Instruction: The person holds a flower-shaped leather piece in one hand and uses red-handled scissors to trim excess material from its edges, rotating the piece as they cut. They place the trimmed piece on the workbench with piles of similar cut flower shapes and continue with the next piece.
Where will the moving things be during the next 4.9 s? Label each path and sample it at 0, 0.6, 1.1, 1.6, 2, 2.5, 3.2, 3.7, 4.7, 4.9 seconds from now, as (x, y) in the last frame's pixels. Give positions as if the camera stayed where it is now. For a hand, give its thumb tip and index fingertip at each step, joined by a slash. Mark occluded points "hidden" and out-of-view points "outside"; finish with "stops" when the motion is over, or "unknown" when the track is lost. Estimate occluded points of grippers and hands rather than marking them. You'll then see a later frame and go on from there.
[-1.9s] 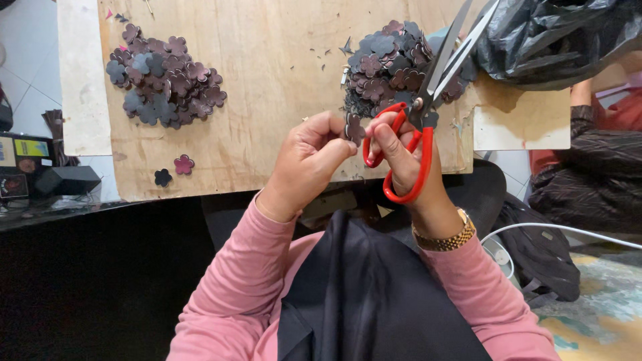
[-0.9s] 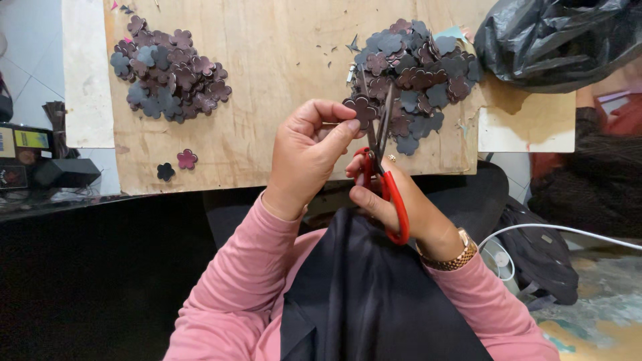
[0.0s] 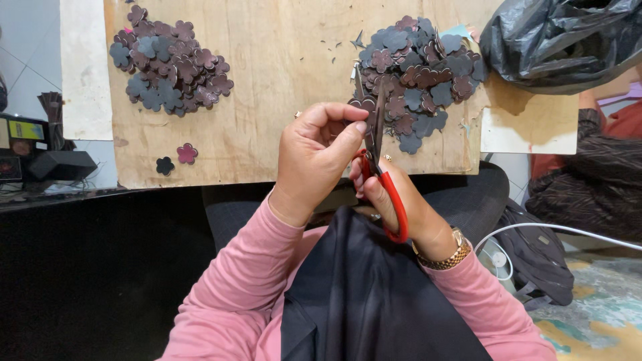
brown leather flower piece: (363, 111) (360, 116) (365, 121) (370, 123) (368, 124) (367, 123) (360, 126) (365, 124) stops
left hand: (359, 125)/(362, 116) (348, 122)/(348, 113) (352, 131)/(341, 113) (354, 132)/(349, 126) (351, 134)/(348, 128) (351, 131)/(347, 127) (353, 135)/(348, 129) (358, 135)/(351, 130) (359, 130)/(353, 125) (359, 128)/(352, 122)
right hand: (372, 183)/(351, 171) (374, 189)/(352, 178) (362, 196)/(350, 179) (364, 201)/(349, 183) (370, 197)/(356, 190) (383, 192)/(356, 193) (379, 195)/(351, 186) (371, 202)/(356, 182) (379, 189)/(356, 176) (376, 189)/(358, 177)

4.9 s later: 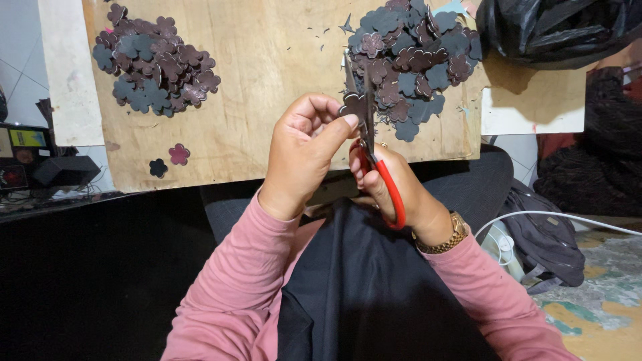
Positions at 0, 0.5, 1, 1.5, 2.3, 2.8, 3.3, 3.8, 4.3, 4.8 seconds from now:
brown leather flower piece: (354, 108) (355, 117) (360, 121) (361, 119) (349, 118) (334, 110) (338, 113) (344, 115) (343, 116) (350, 108)
left hand: (351, 118)/(343, 111) (354, 125)/(348, 120) (360, 126)/(358, 124) (361, 124)/(356, 124) (347, 119)/(348, 115) (335, 118)/(341, 104) (334, 121)/(339, 100) (339, 124)/(326, 105) (337, 125)/(321, 101) (342, 122)/(338, 114)
right hand: (370, 181)/(354, 168) (377, 183)/(353, 174) (383, 183)/(355, 174) (377, 171)/(357, 173) (382, 183)/(350, 163) (364, 188)/(346, 165) (364, 190)/(344, 169) (364, 195)/(342, 166) (369, 192)/(352, 178) (370, 183)/(351, 178)

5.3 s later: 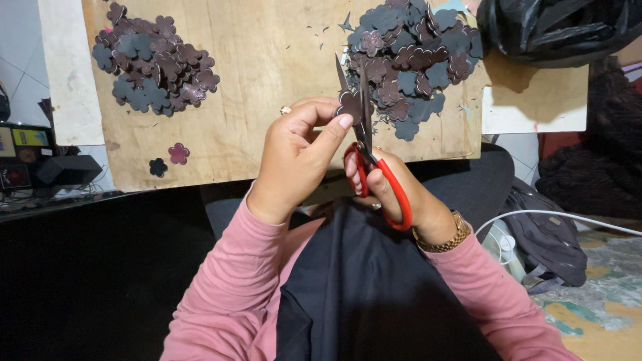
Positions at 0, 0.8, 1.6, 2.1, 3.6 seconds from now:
red-handled scissors: (366, 144) (358, 160) (359, 157) (356, 153) (415, 113)
brown leather flower piece: (354, 107) (342, 123) (344, 120) (346, 123) (357, 118)
left hand: (345, 120)/(347, 119) (334, 133)/(332, 137) (335, 130)/(333, 133) (335, 131)/(334, 134) (349, 126)/(351, 131)
right hand: (375, 177)/(349, 175) (375, 197)/(349, 191) (377, 191)/(353, 191) (367, 195)/(346, 185) (377, 132)/(370, 121)

